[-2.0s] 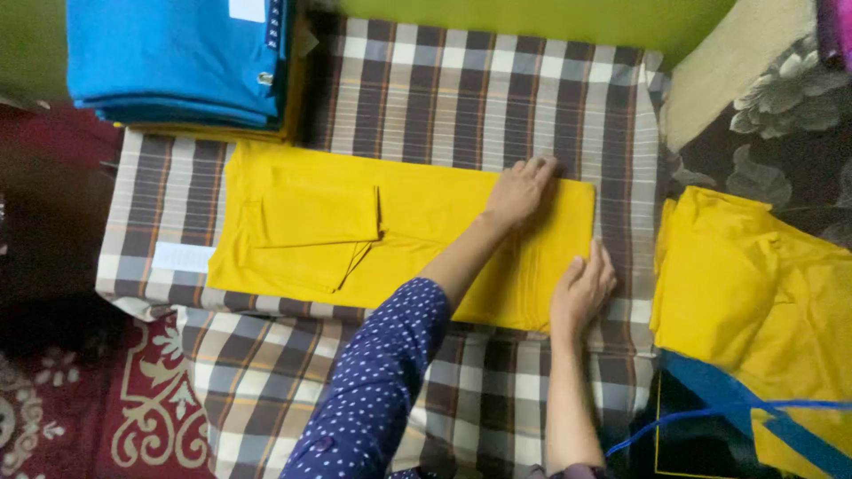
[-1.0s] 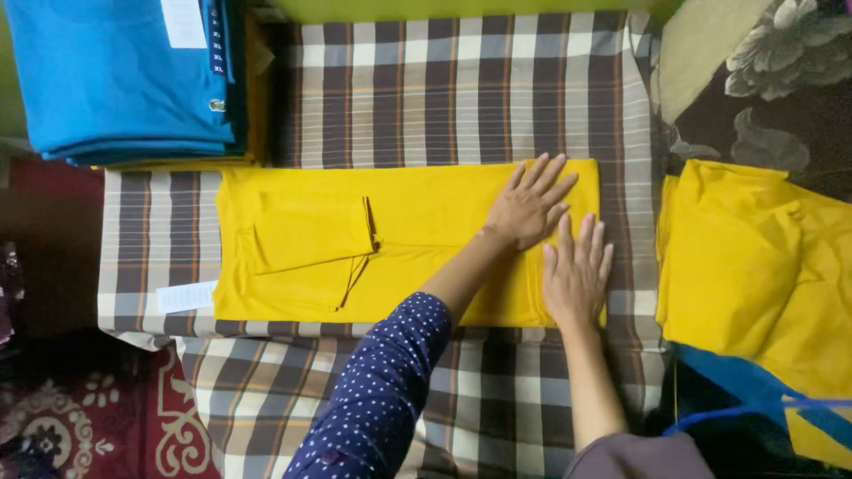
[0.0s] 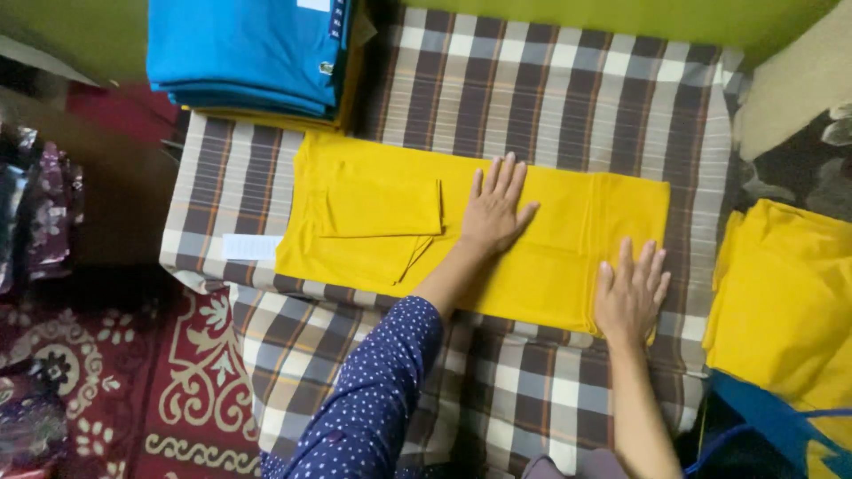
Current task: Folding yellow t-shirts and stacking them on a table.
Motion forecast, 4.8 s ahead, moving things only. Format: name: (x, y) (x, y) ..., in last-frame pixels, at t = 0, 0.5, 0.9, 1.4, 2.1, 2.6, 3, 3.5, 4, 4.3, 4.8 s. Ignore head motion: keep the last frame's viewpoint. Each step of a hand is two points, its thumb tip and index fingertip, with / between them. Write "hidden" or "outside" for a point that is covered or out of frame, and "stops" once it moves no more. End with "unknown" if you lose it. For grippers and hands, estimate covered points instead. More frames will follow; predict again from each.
yellow t-shirt with white tag: (459, 233) (459, 233) (459, 233) (459, 233) (481, 222) (474, 232) stops
left hand: (539, 205)/(523, 167) (588, 248)/(583, 198) (655, 226)/(676, 194) (636, 216)/(646, 184) (665, 181)/(658, 169) (616, 227)/(623, 196) (608, 237)/(607, 194) (434, 177)/(417, 150) (527, 214)/(507, 173) (552, 210)/(553, 173) (334, 212)/(306, 188)
right hand: (605, 267)/(628, 240) (608, 265)/(631, 238) (593, 270)/(627, 245) (575, 286)/(605, 250) (576, 279)/(594, 263) (605, 246)/(628, 221) (600, 258)/(631, 233) (604, 256)/(631, 231) (605, 253)/(632, 226) (595, 247)/(623, 221) (602, 246)/(627, 222)

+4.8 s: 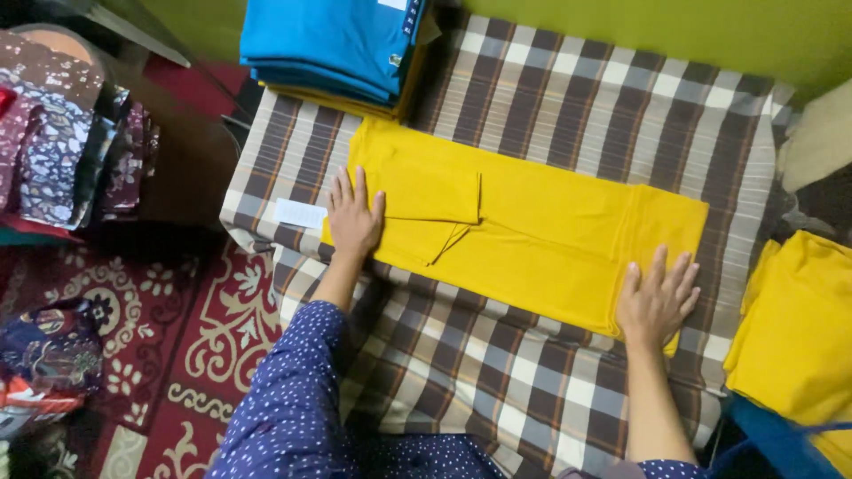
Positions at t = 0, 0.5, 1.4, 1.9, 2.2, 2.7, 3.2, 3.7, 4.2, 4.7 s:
yellow t-shirt with white tag: (513, 233) (513, 233) (513, 233) (513, 233) (513, 233) (513, 233) (513, 233) (513, 233) (523, 219) (485, 217)
left hand: (383, 192)/(361, 166) (559, 296)/(562, 240) (460, 153)/(442, 134) (613, 226)/(607, 187) (608, 263)/(614, 224) (418, 188)/(395, 157) (536, 276)/(537, 225) (593, 226)/(586, 184) (660, 264)/(671, 226) (572, 165)/(557, 174)
right hand: (634, 268)/(663, 248) (633, 267)/(666, 247) (633, 271)/(667, 252) (634, 271)/(667, 249) (635, 268)/(668, 248) (643, 268)/(676, 247) (642, 268)/(675, 248) (639, 274)/(672, 254) (667, 300)/(691, 307) (543, 295)/(553, 280)

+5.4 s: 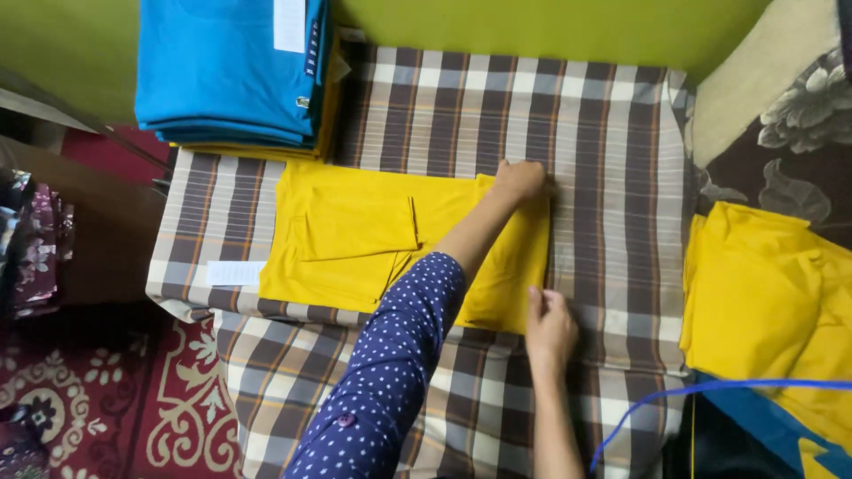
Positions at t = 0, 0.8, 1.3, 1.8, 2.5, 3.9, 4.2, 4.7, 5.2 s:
left hand: (547, 180)/(538, 185) (543, 218)/(545, 186) (520, 296)/(516, 247) (535, 208)/(530, 175) (557, 205)/(558, 171) (484, 184)/(488, 165) (544, 216)/(556, 189) (556, 197)/(563, 167) (482, 186)/(477, 154)
right hand: (533, 289)/(544, 295) (504, 264)/(533, 234) (552, 262)/(555, 239) (512, 260)/(531, 231) (498, 287)/(504, 252) (500, 273)/(512, 238) (494, 276)/(509, 241) (501, 263)/(527, 234) (490, 265)/(506, 234)

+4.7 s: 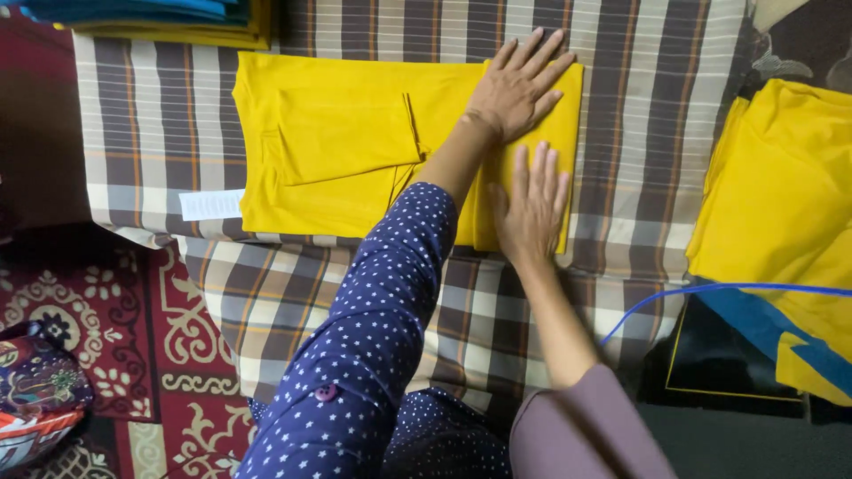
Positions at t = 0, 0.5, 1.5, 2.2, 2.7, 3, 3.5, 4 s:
yellow t-shirt with white tag: (406, 149) (406, 149) (406, 149) (410, 144) (427, 153) (434, 174) (477, 171) (489, 177)
left hand: (564, 95)/(576, 51) (470, 84)/(463, 38) (356, 129)/(327, 90) (281, 192)/(256, 175) (351, 35)/(357, 109) outside/(363, 90) (411, 70)/(438, 57) (482, 98)/(459, 89)
right hand: (492, 185)/(524, 148) (481, 186)/(500, 148) (476, 178)/(492, 141) (291, 241)/(277, 169) (304, 183)/(295, 165) (468, 162)/(432, 141) (486, 183)/(484, 169) (544, 250)/(589, 243)

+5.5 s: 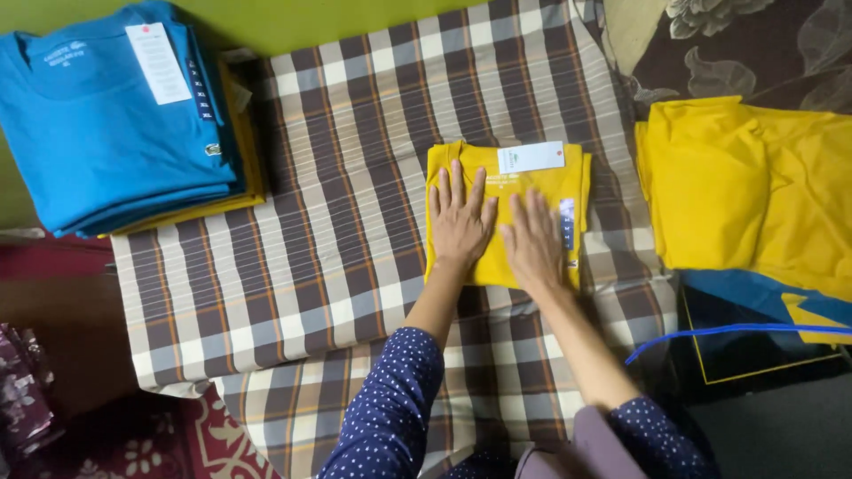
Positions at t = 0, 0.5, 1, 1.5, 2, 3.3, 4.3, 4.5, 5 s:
left hand: (496, 199)/(483, 169) (451, 243)/(427, 240) (436, 225)/(420, 220) (497, 224)/(491, 193) (495, 186)/(461, 151) (488, 200)/(482, 169) (432, 249)/(420, 241) (459, 236)/(434, 210) (478, 206)/(473, 175)
right hand: (499, 227)/(510, 194) (551, 233)/(583, 227) (558, 218)/(578, 205) (500, 206)/(502, 175) (513, 203)/(533, 174) (494, 194)/(498, 163) (512, 211)/(531, 179) (513, 210)/(533, 178) (482, 201)/(485, 169)

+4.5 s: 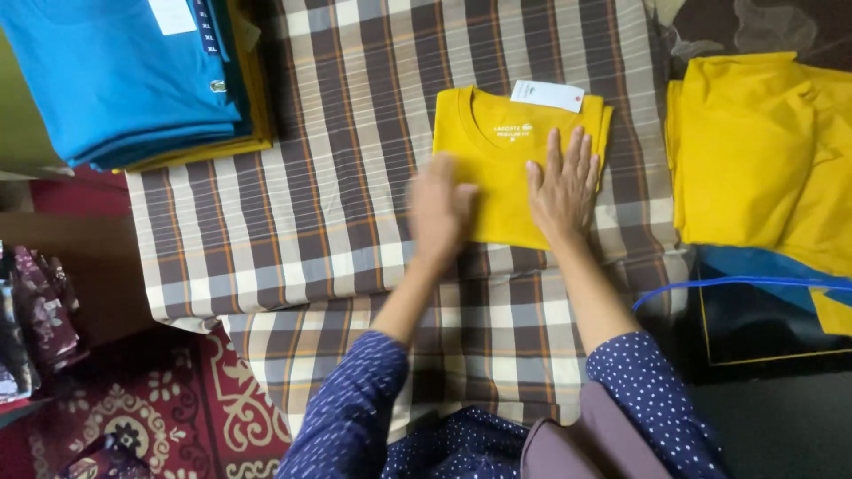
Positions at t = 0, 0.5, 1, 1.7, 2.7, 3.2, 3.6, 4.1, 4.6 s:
left hand: (471, 188)/(448, 158) (494, 157)/(491, 124) (508, 164)/(492, 125) (463, 171)/(426, 145) (498, 133)/(479, 97) (545, 150)/(539, 115) (480, 169)/(461, 132) (446, 205)/(429, 185) (411, 195)/(400, 182)
right hand: (531, 165)/(556, 131) (499, 152)/(505, 118) (530, 153)/(554, 121) (530, 148)/(545, 116) (513, 159)/(526, 120) (543, 150)/(566, 115) (542, 155)/(564, 120) (430, 129)/(438, 88) (407, 179)/(402, 139)

